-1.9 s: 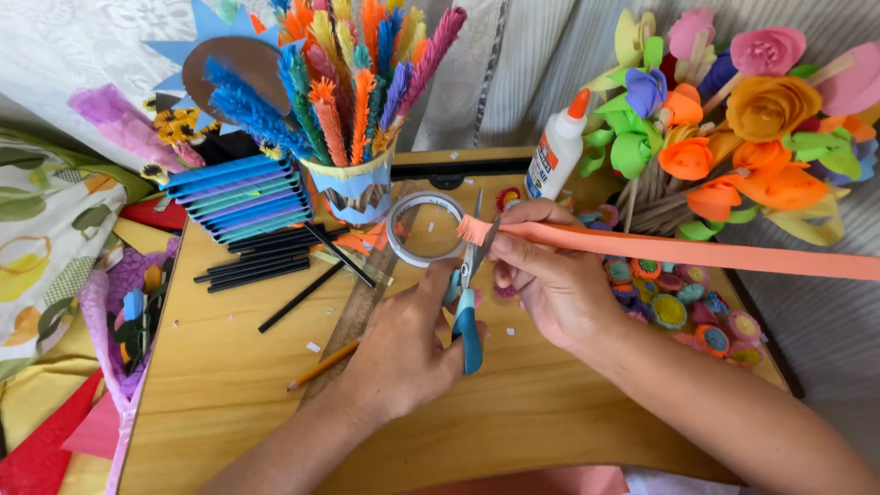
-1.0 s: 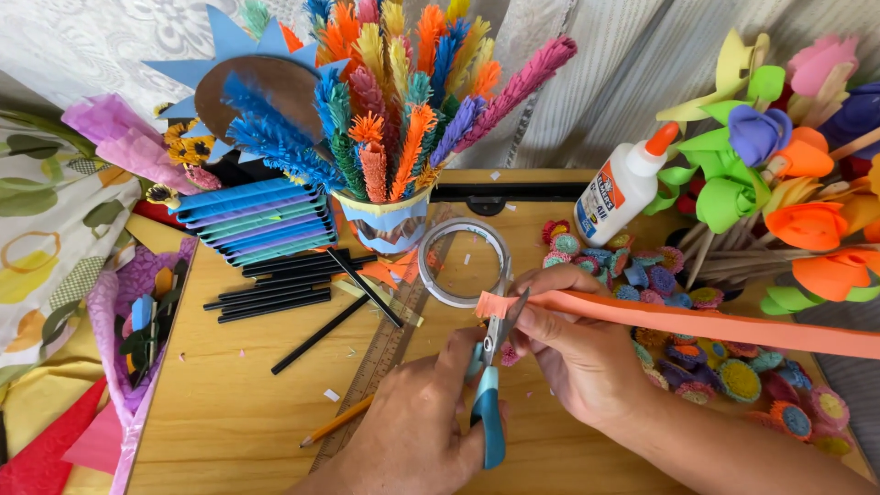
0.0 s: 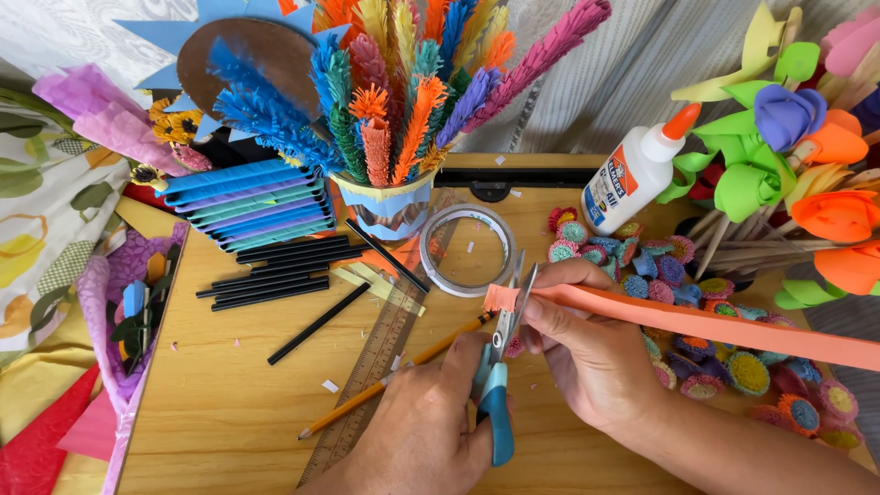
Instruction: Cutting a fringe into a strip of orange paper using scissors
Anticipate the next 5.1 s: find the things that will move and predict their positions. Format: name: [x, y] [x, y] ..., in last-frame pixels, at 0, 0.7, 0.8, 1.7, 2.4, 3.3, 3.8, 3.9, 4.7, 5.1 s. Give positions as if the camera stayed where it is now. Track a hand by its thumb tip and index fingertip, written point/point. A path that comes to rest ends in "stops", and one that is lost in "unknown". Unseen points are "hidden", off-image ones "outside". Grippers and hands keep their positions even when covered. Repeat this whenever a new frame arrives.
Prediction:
left hand: [487, 416]/[495, 354] [498, 414]/[496, 364] [492, 417]/[491, 367] [479, 418]/[489, 366] [486, 419]/[490, 380] [481, 415]/[482, 384] [478, 417]/[486, 372] [477, 414]/[485, 366] [478, 410]/[480, 375] [477, 411]/[479, 371]

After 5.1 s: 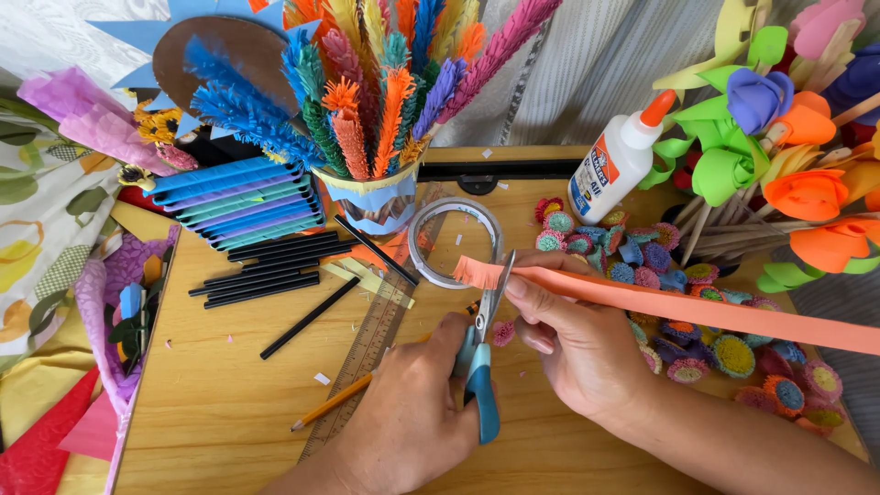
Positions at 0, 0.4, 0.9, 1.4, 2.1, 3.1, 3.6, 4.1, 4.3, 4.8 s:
long orange paper strip: [664, 305] [661, 302] [661, 299] [662, 301] [661, 303] [657, 290] [656, 290] [657, 290] [659, 293] [648, 286]

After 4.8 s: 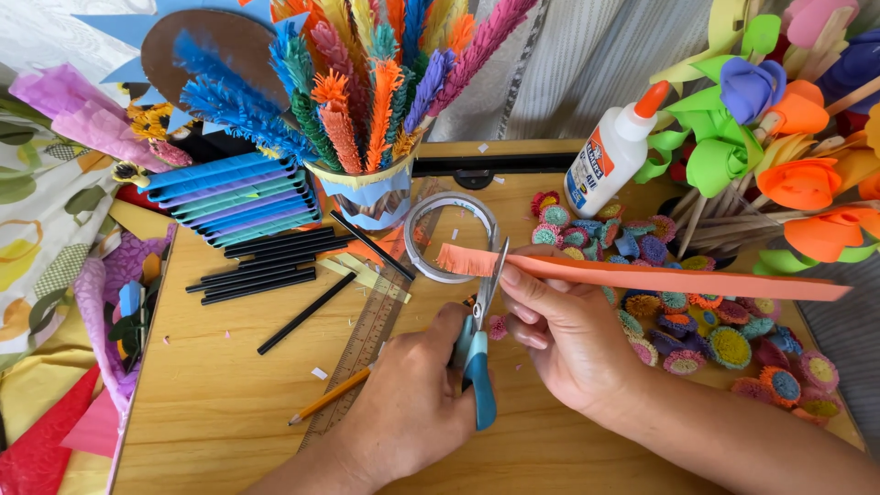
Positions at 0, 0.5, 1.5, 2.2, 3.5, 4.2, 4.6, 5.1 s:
long orange paper strip: [641, 278] [641, 279] [635, 270] [623, 273] [632, 275] [619, 274] [622, 277] [626, 278]

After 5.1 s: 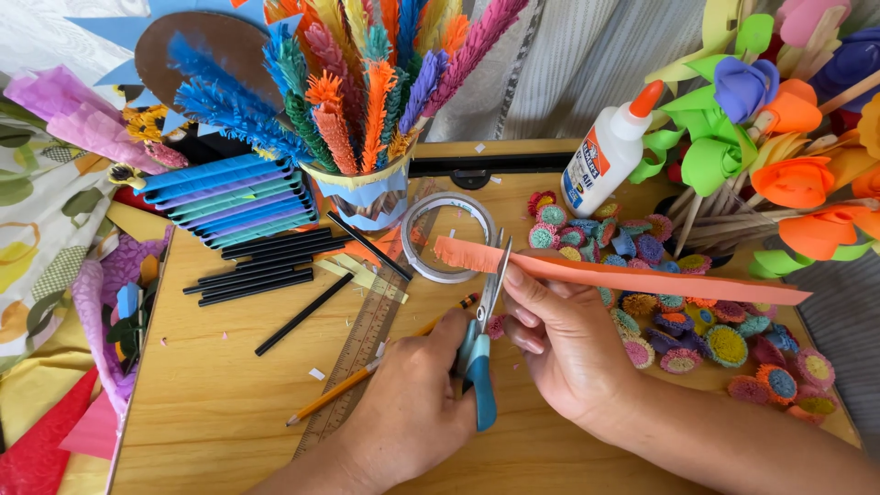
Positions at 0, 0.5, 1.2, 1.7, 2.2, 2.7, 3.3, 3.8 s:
long orange paper strip: [623, 278] [630, 276] [643, 313] stops
left hand: [464, 391]/[467, 358] [465, 388]/[472, 359] [477, 383]/[486, 350] [457, 386]/[458, 345] [477, 380]/[461, 350] [464, 383]/[459, 355] stops
right hand: [505, 276]/[516, 271] [511, 272]/[519, 266] [524, 262]/[514, 263] [505, 273]/[512, 262] [491, 287]/[498, 275] [494, 285]/[501, 273] [502, 277]/[510, 267] [503, 276]/[510, 265]

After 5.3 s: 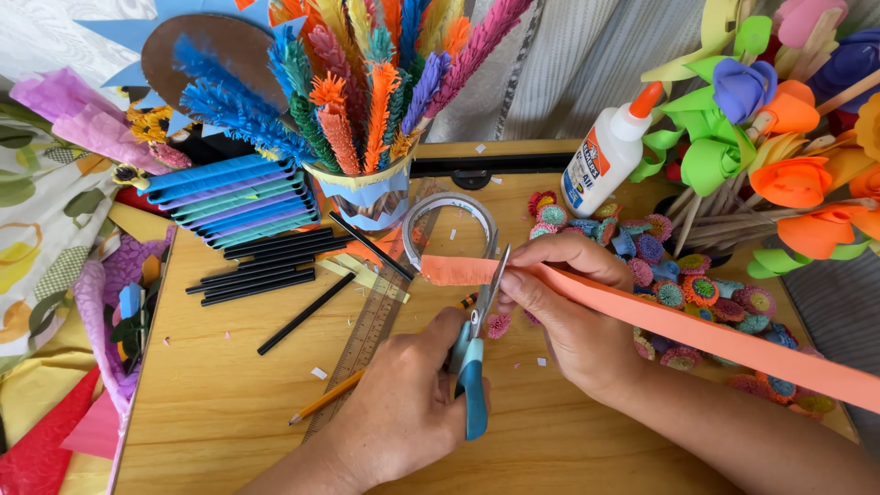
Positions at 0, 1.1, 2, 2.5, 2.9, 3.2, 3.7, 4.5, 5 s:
left hand: [479, 387]/[464, 361] [458, 388]/[472, 354] [455, 392]/[458, 361] [454, 388]/[462, 352] [458, 389]/[465, 354] [467, 389]/[460, 361] [461, 390]/[478, 353] [467, 391]/[469, 359] [459, 392]/[464, 359]

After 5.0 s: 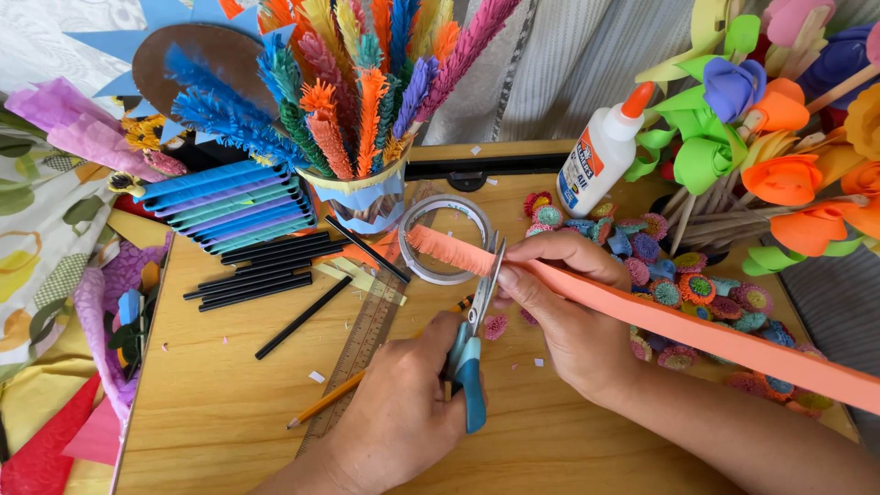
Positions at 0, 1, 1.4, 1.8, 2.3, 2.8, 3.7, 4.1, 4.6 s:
left hand: [456, 392]/[461, 358] [454, 392]/[464, 352] [452, 392]/[476, 347] [459, 389]/[461, 364] [467, 389]/[460, 359] [466, 389]/[461, 356] stops

